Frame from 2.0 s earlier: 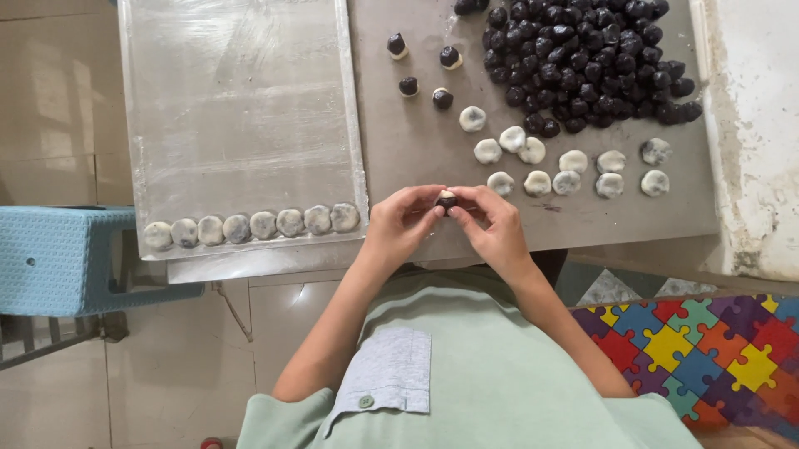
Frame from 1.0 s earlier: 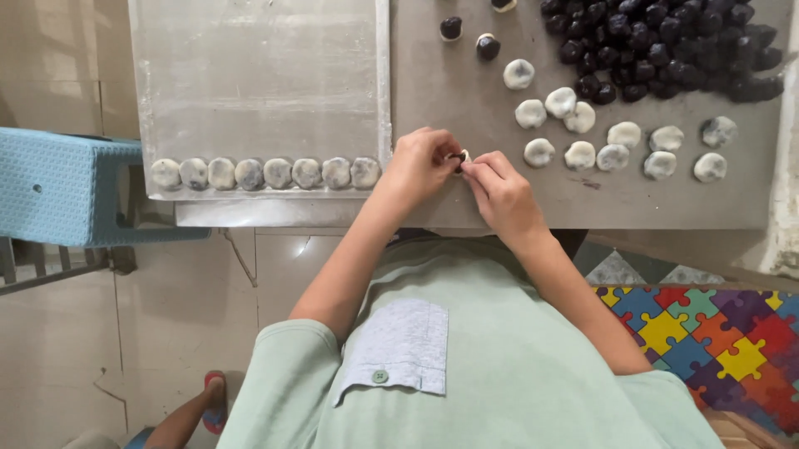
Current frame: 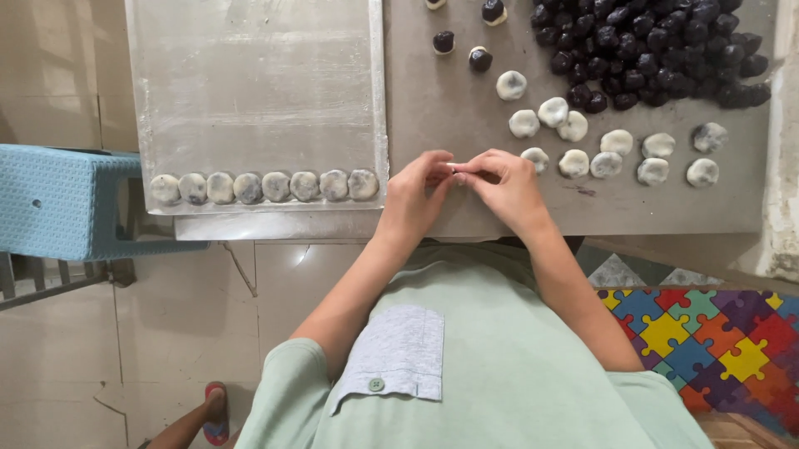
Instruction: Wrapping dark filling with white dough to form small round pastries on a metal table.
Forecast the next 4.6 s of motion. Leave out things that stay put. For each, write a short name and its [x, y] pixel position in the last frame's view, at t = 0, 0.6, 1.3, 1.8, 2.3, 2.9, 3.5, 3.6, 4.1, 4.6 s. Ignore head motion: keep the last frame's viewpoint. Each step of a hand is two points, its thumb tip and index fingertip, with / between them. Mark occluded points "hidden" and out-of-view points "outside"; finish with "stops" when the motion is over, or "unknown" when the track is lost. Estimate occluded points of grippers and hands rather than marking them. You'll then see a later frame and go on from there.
white dough pastry with dark filling: [454, 171] [452, 175] [449, 172] [448, 170] [463, 146] [486, 110] [473, 110] stops
white dough pastry with dark filling: [479, 59] [479, 59] [479, 59] [479, 59] [479, 59] [479, 59] [473, 55] [474, 56] [464, 69] [459, 174]
left hand: [452, 179]/[452, 158] [449, 176]/[440, 166] [458, 187]/[456, 171] [445, 193]/[453, 174] [441, 200]/[446, 184] [439, 201]/[446, 182] [434, 200]/[442, 188] [434, 200]/[442, 188] [430, 197]/[441, 187] [459, 186]/[459, 161]
right hand: [456, 177]/[456, 170] [456, 177]/[453, 169] [445, 188]/[487, 194] [446, 182]/[486, 191] [454, 180]/[443, 170] [485, 142]/[483, 111] [481, 49]/[480, 48] [481, 58]/[476, 42] [463, 80]/[469, 64] [461, 181]/[454, 153]

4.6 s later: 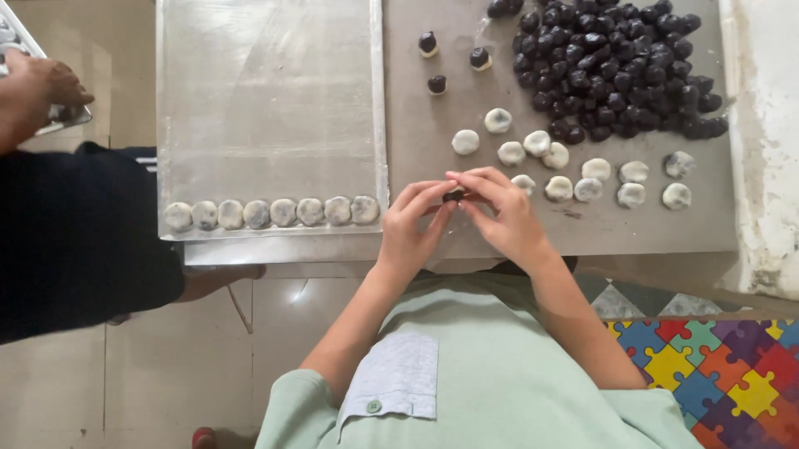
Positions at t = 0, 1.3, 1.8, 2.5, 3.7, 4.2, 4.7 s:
white dough pastry with dark filling: [454, 193] [459, 221] [458, 216] [457, 211] stops
left hand: [455, 205]/[454, 182] [457, 219]/[456, 208] [452, 217]/[451, 206] [453, 213]/[453, 200] [451, 214]/[450, 210] [459, 223]/[459, 205] [448, 195]/[442, 170]
right hand: [456, 201]/[450, 175] [463, 219]/[456, 202] [464, 227]/[460, 212] [467, 225]/[463, 218] [459, 209]/[458, 206] [451, 223]/[485, 233] [459, 218]/[493, 229]

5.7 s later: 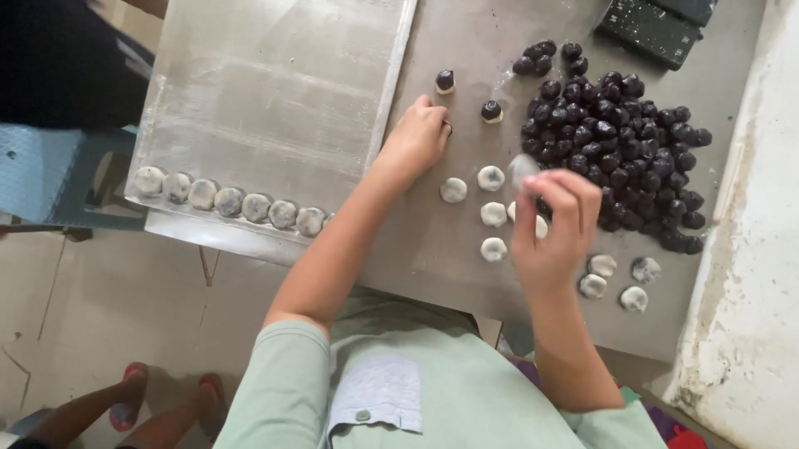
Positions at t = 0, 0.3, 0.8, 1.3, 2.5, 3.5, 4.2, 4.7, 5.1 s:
white dough pastry with dark filling: [524, 171] [470, 135] stops
white dough pastry with dark filling: [446, 125] [439, 141] [410, 190] [412, 211] [418, 236] [414, 226] [416, 221] [417, 224] [414, 230]
left hand: [446, 130]/[440, 128] [438, 152]/[442, 132] [402, 193]/[416, 179] [406, 213]/[417, 195] [412, 234]/[413, 225] [402, 226]/[414, 215] [411, 228]/[421, 202] [410, 229]/[419, 215] [414, 245]/[424, 214]
right hand: [519, 192]/[529, 179] [453, 211]/[450, 198] [406, 194]/[416, 178] [412, 215]/[416, 197] [425, 234]/[426, 233] [418, 242]/[419, 235] [416, 230]/[418, 215] [420, 230]/[420, 222] [416, 228]/[440, 254]

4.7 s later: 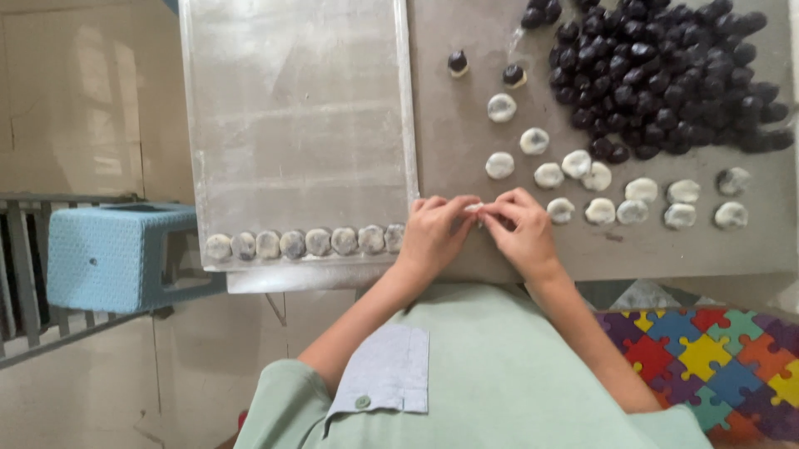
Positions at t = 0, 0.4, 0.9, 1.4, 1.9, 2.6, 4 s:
white dough pastry with dark filling: [477, 212] [475, 219] [475, 217] [475, 215] [476, 224] [460, 147] [460, 147]
white dough pastry with dark filling: [457, 62] [457, 62] [457, 62] [457, 62] [460, 60] [462, 75] [486, 210]
left hand: [472, 219]/[478, 203] [480, 233]/[481, 201] [484, 228]/[481, 206] [434, 177]/[437, 164] [461, 68]/[459, 38] [465, 82]/[462, 66] [486, 218]/[484, 188]
right hand: [483, 217]/[480, 209] [479, 217]/[511, 234] [477, 220]/[507, 233] [480, 209]/[478, 188] [496, 222]/[485, 221] [470, 198]/[467, 189] [496, 211]/[485, 195]

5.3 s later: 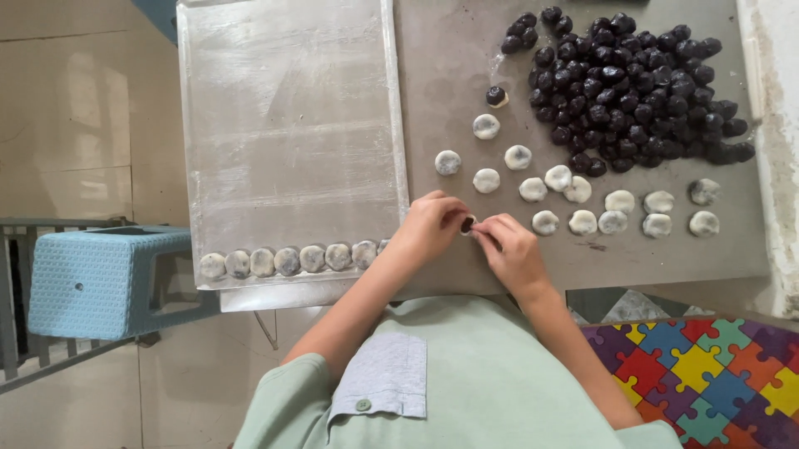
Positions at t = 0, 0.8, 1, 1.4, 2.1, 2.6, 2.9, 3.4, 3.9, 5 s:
white dough pastry with dark filling: [467, 224] [466, 219] [466, 215] [465, 215] [463, 226] [463, 224] [464, 222] [458, 226] [479, 192] [442, 197]
left hand: [461, 217]/[465, 211] [467, 232]/[465, 211] [466, 228]/[468, 217] [465, 224]/[465, 198] [462, 245]/[469, 207] [470, 236]/[470, 218] [462, 221]/[464, 198] [424, 207]/[430, 196] [394, 208]/[401, 199] [407, 220]/[415, 214]
right hand: [476, 233]/[475, 229] [471, 228]/[468, 216] [472, 225]/[468, 218] [470, 224]/[465, 211] [474, 221]/[491, 242] [470, 228]/[493, 245] [467, 228]/[496, 247] [471, 227]/[454, 216] [482, 215]/[478, 193] [489, 101]/[492, 101]

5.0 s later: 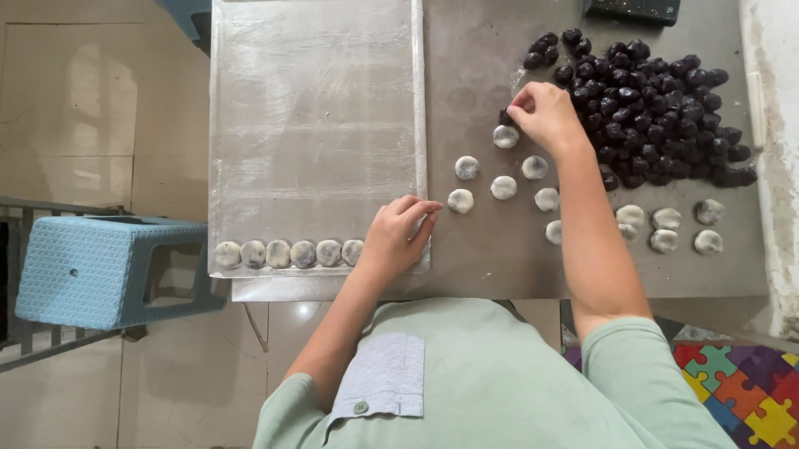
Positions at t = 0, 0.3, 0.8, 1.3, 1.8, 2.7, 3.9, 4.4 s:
white dough pastry with dark filling: [508, 116] [508, 110] [490, 194] [502, 218] [501, 227] [495, 240] [494, 236] [487, 234]
left hand: [431, 217]/[438, 212] [444, 196]/[453, 181] [486, 203]/[485, 183] [498, 224]/[503, 205] [498, 234]/[497, 208] [493, 242]/[490, 233] [487, 235]/[488, 226] [488, 244]/[486, 226]
right hand: [511, 111]/[514, 111] [510, 113]/[506, 96] [496, 193]/[486, 172] [512, 217]/[507, 205] [504, 237]/[501, 209] [499, 239]/[494, 222] [494, 252]/[498, 234] [493, 244]/[491, 234]

